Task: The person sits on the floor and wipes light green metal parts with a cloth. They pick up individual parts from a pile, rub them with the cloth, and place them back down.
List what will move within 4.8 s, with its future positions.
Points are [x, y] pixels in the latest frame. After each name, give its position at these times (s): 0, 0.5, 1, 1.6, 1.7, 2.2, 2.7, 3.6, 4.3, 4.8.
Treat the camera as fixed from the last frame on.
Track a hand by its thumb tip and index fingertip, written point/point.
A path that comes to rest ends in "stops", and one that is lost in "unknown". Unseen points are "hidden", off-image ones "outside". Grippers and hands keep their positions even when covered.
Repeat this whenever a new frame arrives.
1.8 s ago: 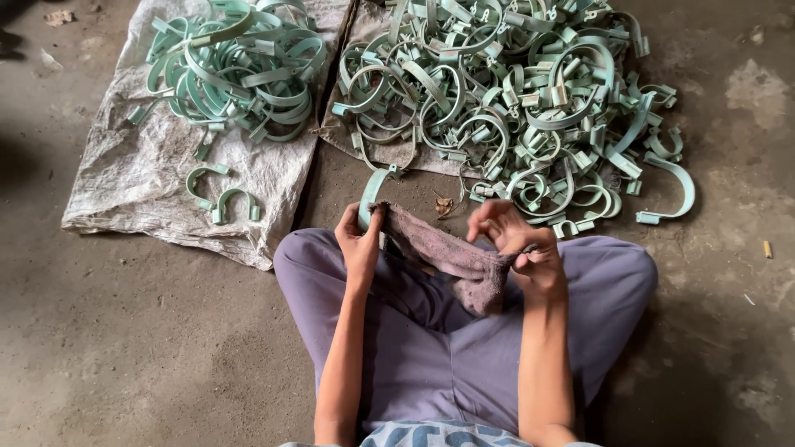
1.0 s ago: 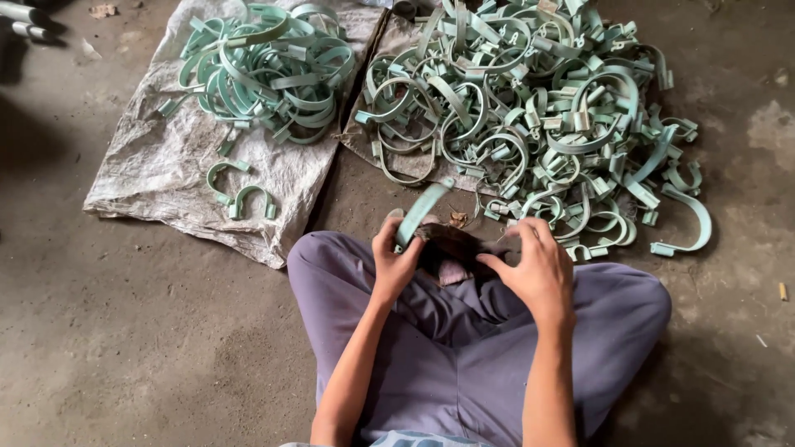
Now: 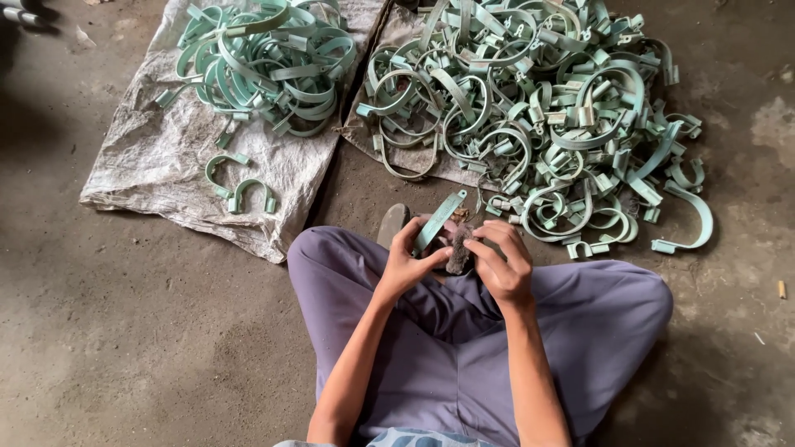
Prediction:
light green U-shaped clamp: [437, 221] [428, 213] [435, 223] [414, 211] [411, 211] [424, 217] [417, 212] [433, 206] [437, 218] [438, 222]
dirty mauve cloth: [457, 248] [460, 249] [460, 247] [456, 250] [458, 254] [459, 256] [458, 250] [464, 257] [450, 249] [440, 252]
left hand: [459, 247]/[442, 226] [440, 238]/[427, 223] [434, 231]/[428, 238] [429, 232]/[418, 223] [433, 233]/[418, 218] [441, 236]/[426, 224] [444, 250]/[421, 221] [427, 232]/[436, 223] [425, 244]/[432, 245] [427, 247]/[430, 248]
right hand: [474, 231]/[462, 238] [497, 228]/[474, 233] [477, 237]/[485, 228] [468, 246]/[460, 235] [472, 234]/[466, 228] [480, 239]/[480, 243] [461, 259]/[456, 256] [489, 223]/[501, 215] [432, 212]/[447, 210] [442, 214]/[438, 209]

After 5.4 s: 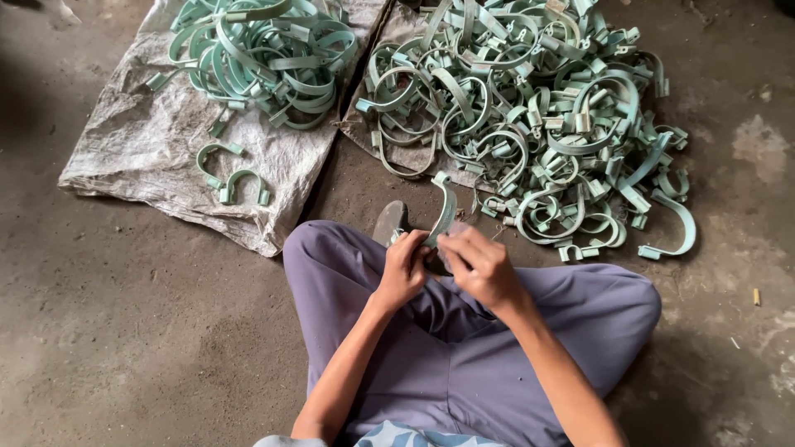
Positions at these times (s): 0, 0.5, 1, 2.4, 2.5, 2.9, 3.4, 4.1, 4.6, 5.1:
light green U-shaped clamp: [443, 221] [445, 230] [442, 212] [453, 228] [452, 231] [447, 245] [469, 257] [458, 258] [437, 268] [438, 267]
dirty mauve cloth: [455, 241] [455, 251] [698, 240] [469, 268] [474, 267] [473, 246] [500, 258] [488, 253] [495, 258] [495, 252]
left hand: [427, 244]/[434, 244] [431, 250]/[437, 249] [427, 236]/[434, 241] [451, 245]/[457, 236] [452, 245]/[454, 241] [454, 246]/[454, 245] [473, 260]/[469, 255] [466, 264]/[465, 248] [461, 279]/[459, 275] [458, 274]/[462, 259]
right hand: [442, 243]/[435, 244] [450, 245]/[440, 247] [614, 269]/[613, 297] [480, 226]/[482, 222] [487, 221]/[489, 219] [476, 219]/[475, 219] [525, 235]/[522, 228] [499, 228]/[503, 227] [509, 238]/[516, 231] [499, 218]/[496, 215]

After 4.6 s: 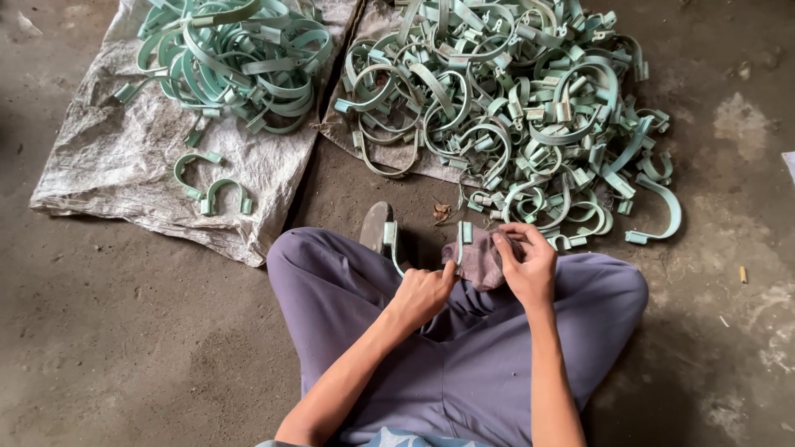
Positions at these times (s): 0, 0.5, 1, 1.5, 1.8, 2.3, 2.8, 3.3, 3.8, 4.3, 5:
light green U-shaped clamp: [425, 271] [425, 269] [423, 269] [397, 254] [418, 255] [429, 260] [429, 246] [423, 248] [399, 241] [407, 230] [407, 228]
dirty mauve cloth: [482, 258] [480, 254] [474, 266] [468, 259] [459, 258] [451, 274] [454, 268] [443, 261] [459, 257] [438, 248] [433, 250]
left hand: [449, 280]/[448, 276] [446, 276]/[449, 260] [444, 274]/[446, 262] [430, 251]/[422, 254] [440, 261]/[429, 265] [435, 266]/[430, 270] [422, 254]/[429, 272] [413, 259]/[417, 270] [387, 232]/[395, 256] [396, 229]/[403, 259] [398, 228]/[405, 256]
right hand: [495, 237]/[501, 230] [482, 219]/[479, 217] [473, 236]/[468, 235] [471, 253]/[473, 254] [466, 240]/[467, 241] [447, 249]/[454, 254] [472, 236]/[481, 238] [445, 247]/[435, 246] [445, 220]/[454, 209] [426, 206]/[423, 205] [431, 197]/[425, 202]

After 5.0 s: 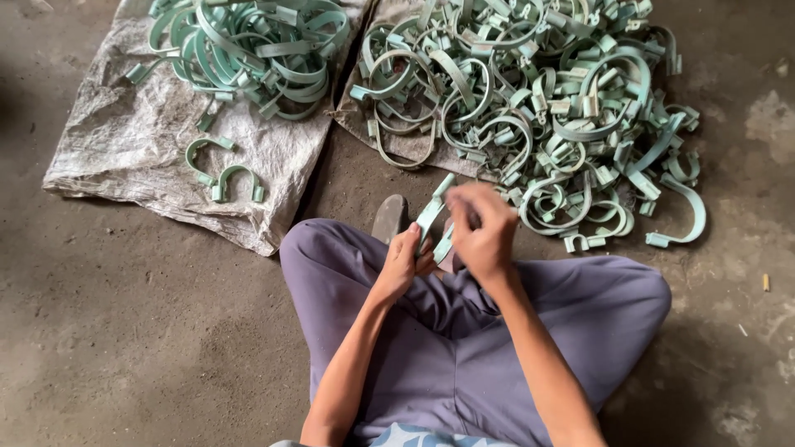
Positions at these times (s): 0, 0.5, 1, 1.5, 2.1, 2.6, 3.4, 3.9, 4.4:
light green U-shaped clamp: [425, 223] [418, 229] [407, 226] [395, 250] [439, 231] [455, 198] [446, 208] [454, 203] [462, 193]
dirty mauve cloth: [455, 248] [466, 248] [465, 252] [508, 287] [479, 274] [505, 238] [479, 229] [451, 253] [449, 258]
left hand: [416, 223]/[422, 252] [408, 220]/[410, 250] [396, 219]/[398, 248] [358, 218]/[369, 245] [378, 225]/[414, 199] [417, 222]/[432, 216] [430, 236]/[434, 251] stops
right hand: [454, 194]/[448, 198] [460, 198]/[460, 195] [479, 194]/[484, 186] [555, 243]/[571, 224] [481, 228]/[498, 212] [488, 215]/[493, 193] [501, 209]/[523, 176] [434, 227]/[444, 220] [442, 223]/[446, 216]

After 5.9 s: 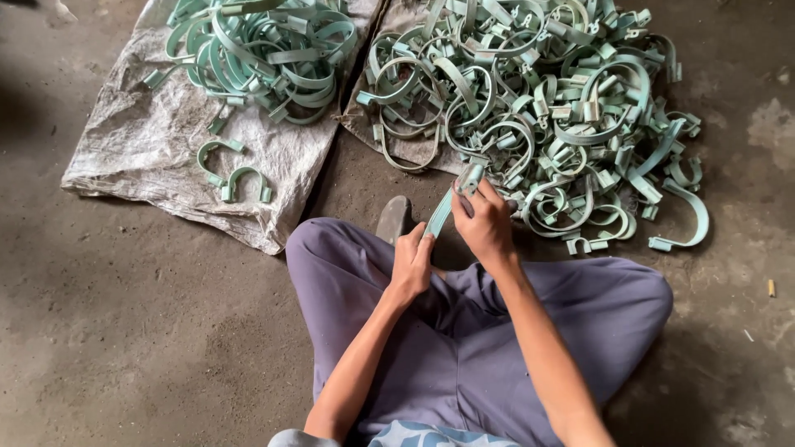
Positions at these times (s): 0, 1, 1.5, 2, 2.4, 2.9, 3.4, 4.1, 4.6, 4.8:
light green U-shaped clamp: [446, 209] [446, 201] [435, 186] [455, 195] [438, 215] [427, 228] [439, 230] [443, 227] [436, 225] [423, 231]
dirty mauve cloth: [470, 217] [443, 251] [435, 251] [456, 242] [445, 260] [454, 236] [477, 225] [470, 214] [454, 254] [461, 272]
left hand: [430, 236]/[431, 246] [404, 224]/[425, 236] [404, 224]/[416, 235] [422, 242]/[437, 226] [419, 274]/[434, 271] [409, 277]/[428, 272] [423, 267]/[440, 268] [422, 272]/[447, 253] [417, 258]/[430, 263] [399, 244]/[417, 258]
right hand: [456, 191]/[458, 195] [424, 229]/[427, 228] [417, 224]/[418, 219] [447, 198]/[450, 198] [423, 242]/[424, 237] [424, 228]/[429, 229] [446, 209]/[449, 216] [440, 213]/[443, 217] [442, 236]/[443, 235] [435, 257]/[434, 254]

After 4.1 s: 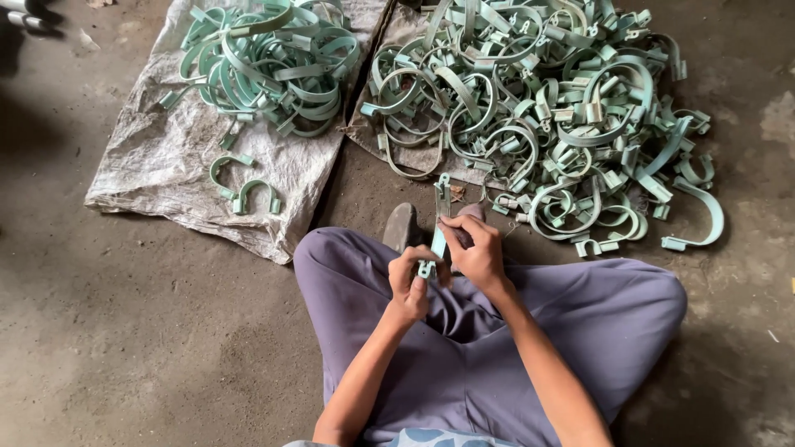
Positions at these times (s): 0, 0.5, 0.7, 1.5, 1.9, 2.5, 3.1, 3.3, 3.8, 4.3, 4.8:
light green U-shaped clamp: [440, 236] [435, 234] [422, 241] [425, 240] [424, 238] [429, 223] [436, 225] [446, 239] [461, 242] [459, 235] [458, 232]
dirty mauve cloth: [468, 222] [455, 263] [462, 280] [464, 248] [472, 236] [466, 256] [454, 257] [464, 258] [483, 256] stops
left hand: [420, 281]/[445, 261] [417, 267]/[431, 272] [399, 254]/[418, 267] [409, 248]/[422, 267] [406, 248]/[420, 268] [430, 246]/[440, 221] [430, 245]/[438, 239] [440, 255]/[446, 252] [464, 285]/[466, 236] [463, 265]/[463, 250] [468, 262]/[469, 246]
right hand: [439, 222]/[442, 226] [442, 245]/[443, 244] [435, 266]/[434, 263] [425, 254]/[430, 256] [427, 256]/[432, 261] [465, 224]/[463, 216] [434, 239]/[427, 235] [448, 211]/[446, 205] [475, 219]/[474, 213] [468, 224]/[467, 221] [458, 236]/[456, 237]

